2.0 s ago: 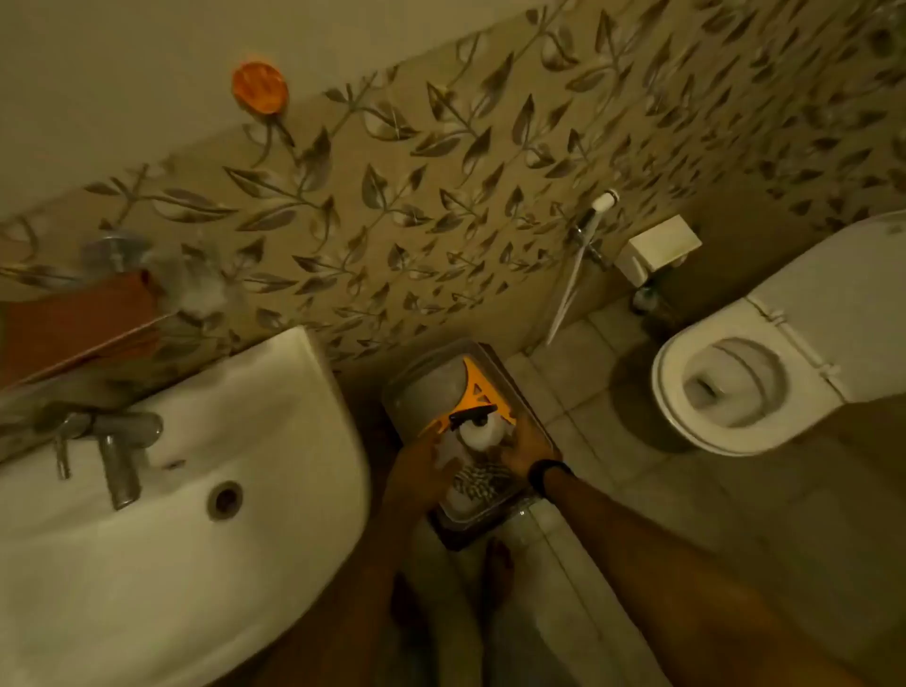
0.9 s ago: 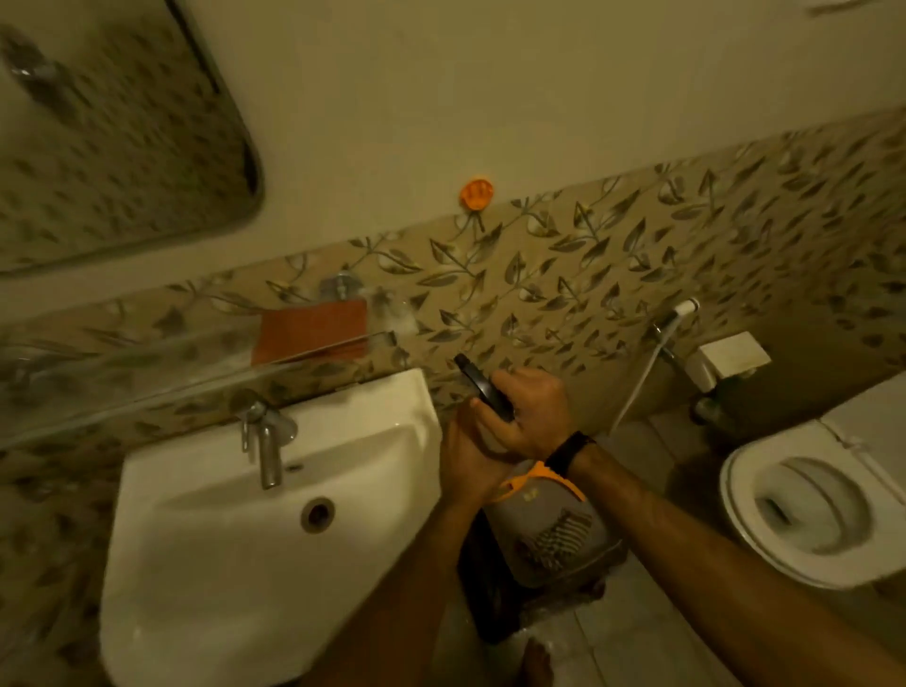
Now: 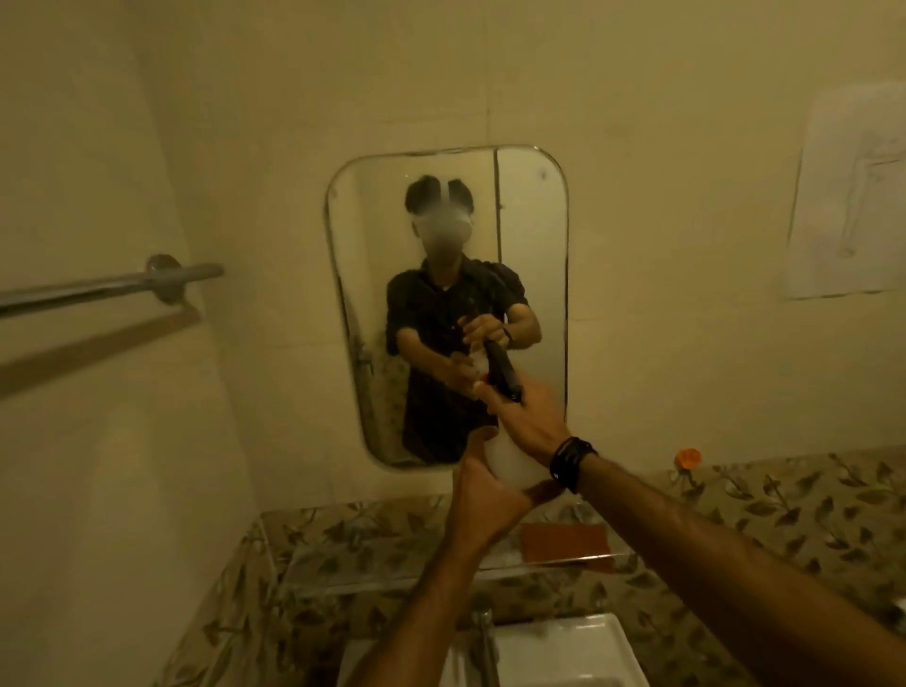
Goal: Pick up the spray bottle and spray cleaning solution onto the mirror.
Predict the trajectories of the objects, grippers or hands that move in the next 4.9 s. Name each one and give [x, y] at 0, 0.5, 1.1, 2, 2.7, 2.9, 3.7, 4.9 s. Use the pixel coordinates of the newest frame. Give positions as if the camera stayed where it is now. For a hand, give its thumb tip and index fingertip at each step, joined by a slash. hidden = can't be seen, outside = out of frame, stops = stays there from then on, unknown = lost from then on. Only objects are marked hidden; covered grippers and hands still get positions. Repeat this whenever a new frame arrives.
white spray bottle with black nozzle: [514, 439] [460, 349] [527, 340] [458, 417] [515, 434] [531, 443] [490, 515] outside
left hand: [563, 483]/[500, 426] [497, 369]/[446, 335] [570, 356]/[496, 310] [493, 435]/[444, 412] [543, 470]/[486, 418] [561, 478]/[504, 424] [514, 554]/[494, 528] outside
right hand: [477, 383]/[480, 381] [413, 288]/[420, 291] [494, 263]/[501, 269] [415, 364]/[425, 371] [495, 374]/[501, 391] [514, 383]/[520, 398] [464, 458]/[471, 476] outside

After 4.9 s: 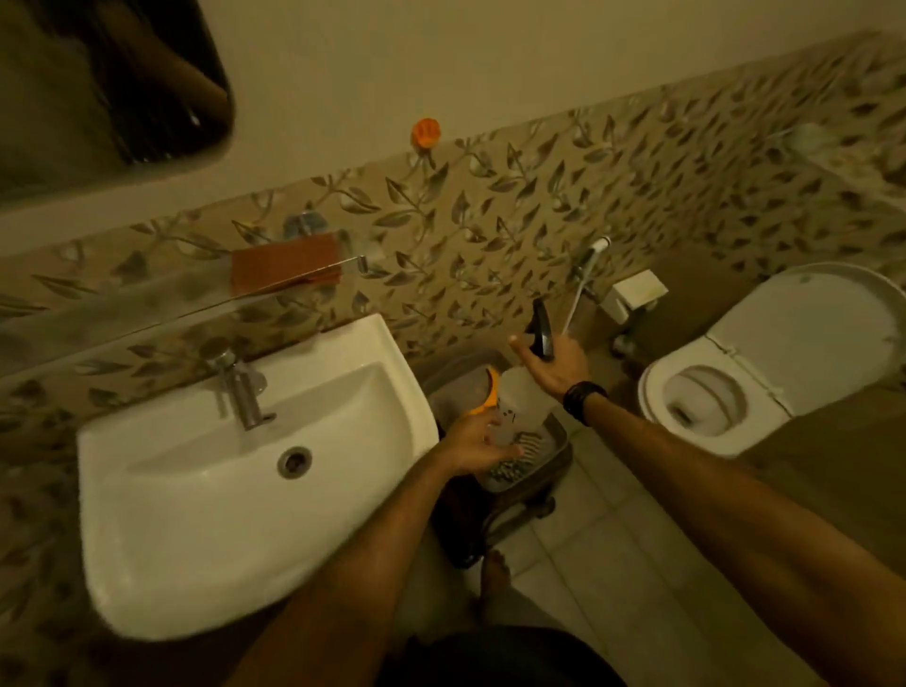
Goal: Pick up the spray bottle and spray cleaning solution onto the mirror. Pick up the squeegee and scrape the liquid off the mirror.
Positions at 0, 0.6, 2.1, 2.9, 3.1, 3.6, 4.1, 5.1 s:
white spray bottle with black nozzle: [532, 378] [503, 404] [494, 413] [494, 413] [494, 413] [494, 413] hidden hidden
orange squeegee: [491, 398] [491, 398] [496, 394] [490, 322] [490, 264] [427, 65] outside hidden
left hand: [520, 451]/[503, 419] [502, 440]/[488, 436] [461, 408]/[462, 412] [473, 338]/[451, 337] [473, 297]/[472, 315] [391, 178]/[409, 198] outside unknown
right hand: [513, 334]/[538, 367] [492, 389]/[500, 391] [482, 396]/[484, 401] [489, 317]/[484, 317] [485, 262]/[483, 266] [404, 88]/[391, 102] outside unknown

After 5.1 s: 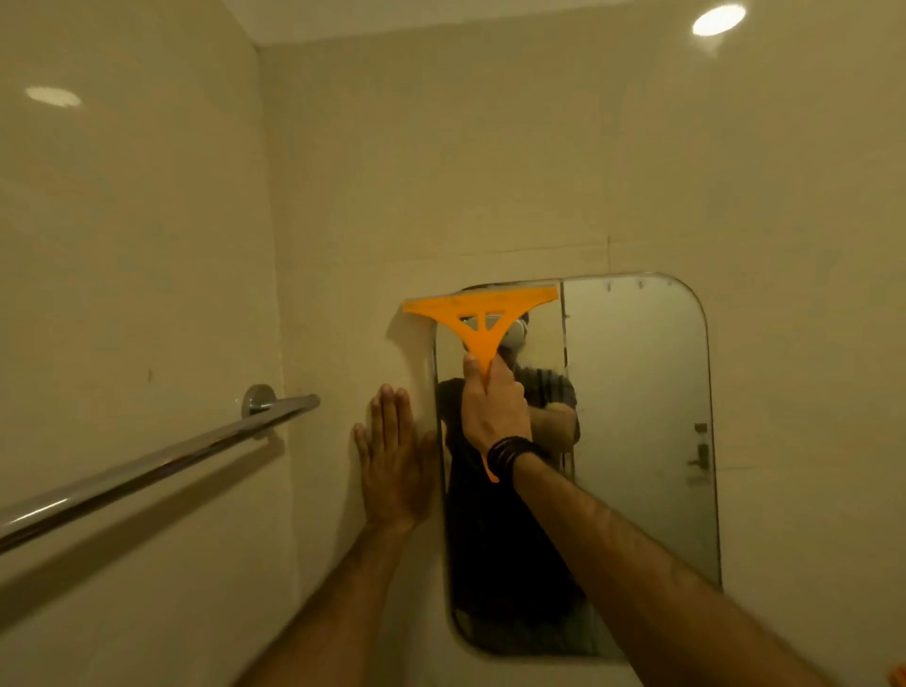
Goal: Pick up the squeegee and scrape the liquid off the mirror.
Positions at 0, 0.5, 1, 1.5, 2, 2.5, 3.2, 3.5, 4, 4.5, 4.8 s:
orange squeegee: [483, 334] [504, 486] [504, 348] [521, 531] [518, 468] [535, 636] [532, 525] [540, 658] [541, 669] [527, 589] [535, 645]
left hand: [428, 430]/[393, 393] [417, 445]/[396, 404] [415, 448]/[393, 407] [413, 447]/[391, 406] [408, 471]/[386, 431] [411, 471]/[385, 431] [414, 472]/[385, 433] stops
right hand: [471, 351]/[470, 364] [495, 506]/[487, 535] [504, 361]/[498, 397] [516, 555]/[509, 591] [516, 488]/[512, 526] [534, 663]/outside [531, 547]/[525, 565] [538, 683]/outside outside [526, 612]/[523, 660] [535, 672]/outside

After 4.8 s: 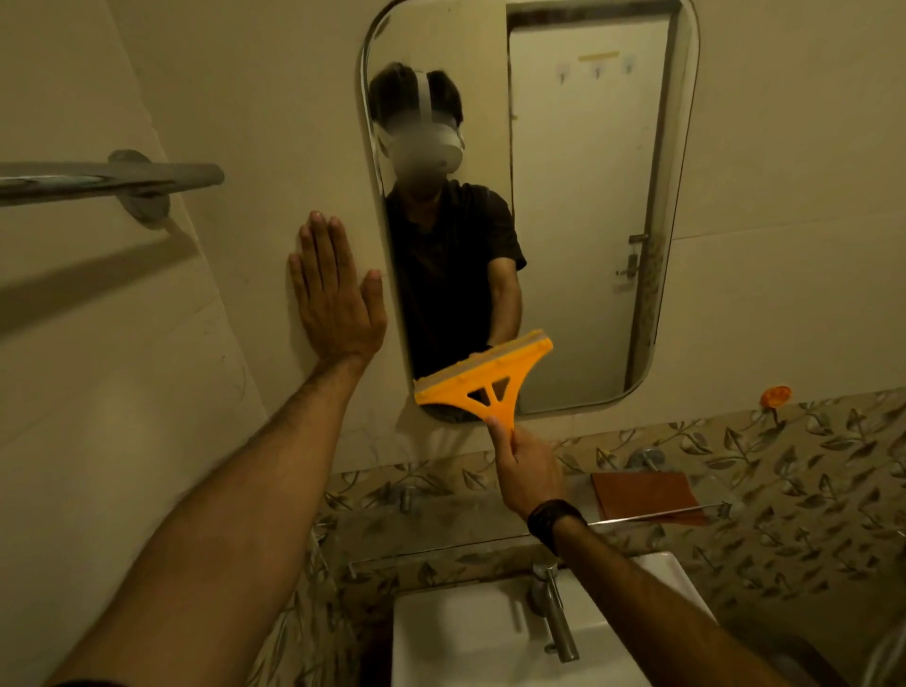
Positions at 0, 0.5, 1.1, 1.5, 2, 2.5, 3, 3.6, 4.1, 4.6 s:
orange squeegee: [495, 404] [513, 383] [535, 91] [515, 16] [527, 219] [487, 89] [503, 233] [509, 238] [508, 318] [504, 377]
left hand: [366, 265]/[322, 222] [370, 269]/[325, 226] [358, 109]/[327, 49] [351, 105]/[322, 44] [353, 119]/[323, 62] [366, 164]/[330, 104] [358, 175]/[329, 117] [361, 198]/[330, 144] [364, 238]/[335, 186] [366, 251]/[336, 202]
right hand: [497, 421]/[505, 464] [516, 394]/[510, 438] [538, 103]/[510, 172] [517, 20]/[507, 103] [525, 236]/[509, 255] [485, 105]/[476, 158] [503, 250]/[490, 262] [510, 262]/[497, 296] [505, 330]/[490, 356] [510, 399]/[514, 432]

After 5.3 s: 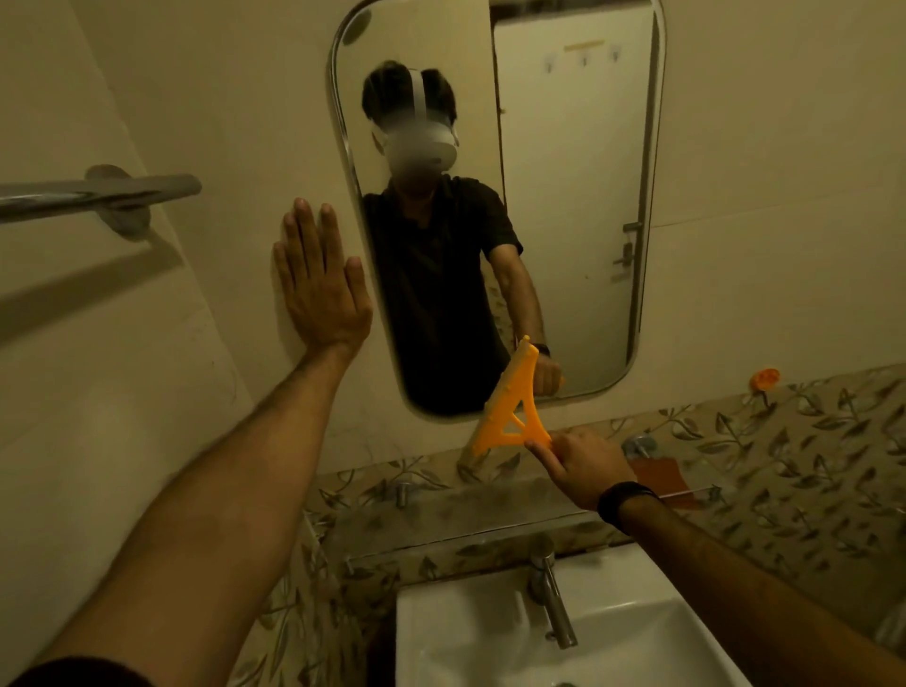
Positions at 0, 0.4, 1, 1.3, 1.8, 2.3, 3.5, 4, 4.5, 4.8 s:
orange squeegee: [525, 425] [528, 320] [562, 433] [581, 429] [580, 260] [583, 412] [536, 113] [460, 42] [575, 38] [471, 24]
left hand: [347, 253]/[312, 206] [347, 253]/[312, 208] [345, 254]/[311, 209] [345, 255]/[312, 207] [346, 255]/[311, 210] [345, 256]/[310, 210] [327, 131]/[284, 80] [320, 139]/[281, 87] stops
right hand: [531, 442]/[561, 468] [531, 337]/[541, 375] [561, 442]/[584, 484] [582, 439]/[601, 483] [580, 272]/[573, 315] [582, 421]/[602, 464] [544, 109]/[539, 137] [473, 47]/[519, 90] [593, 38]/[611, 85] [478, 28]/[525, 72]

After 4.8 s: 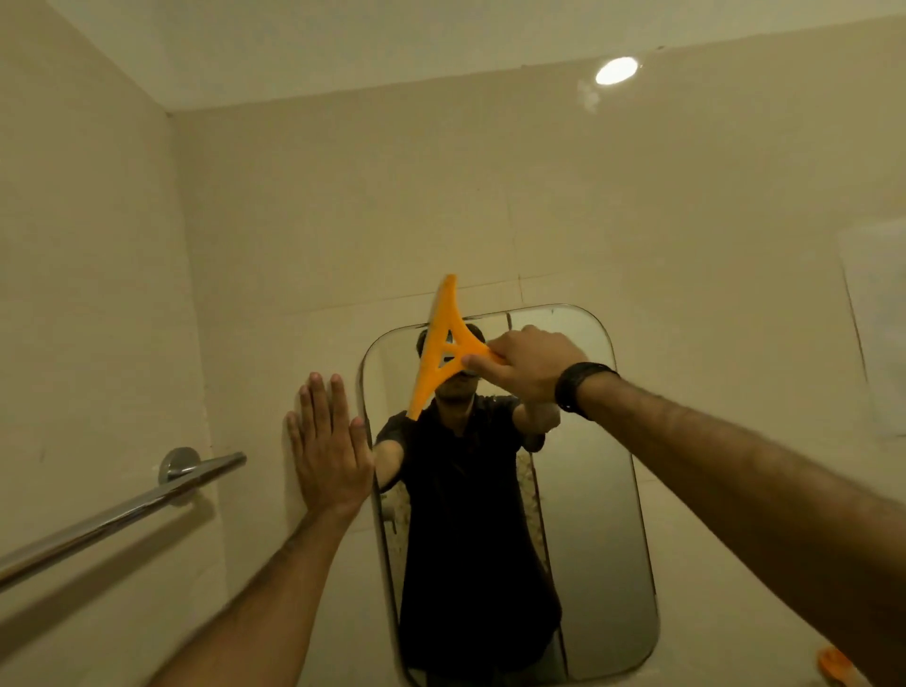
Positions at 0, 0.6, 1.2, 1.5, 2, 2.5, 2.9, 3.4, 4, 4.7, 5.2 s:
orange squeegee: [460, 351] [604, 418] [581, 369] [598, 468] [592, 409] [603, 533] [623, 568] [622, 578] outside outside outside
left hand: [349, 417]/[325, 380] [352, 431]/[328, 393] [352, 431]/[328, 393] [350, 432]/[326, 396] [356, 441]/[329, 404] [354, 443]/[329, 405] [355, 456]/[326, 418] [362, 467]/[330, 430] [361, 473]/[329, 438] [366, 481]/[334, 448] [370, 484]/[336, 451]
right hand: [464, 355]/[502, 377] [614, 432]/[616, 471] [587, 379]/[582, 420] [600, 475]/[580, 502] [602, 423]/[595, 469] [604, 543]/[593, 581] [630, 583]/[637, 639] [621, 589]/[627, 655] outside outside outside

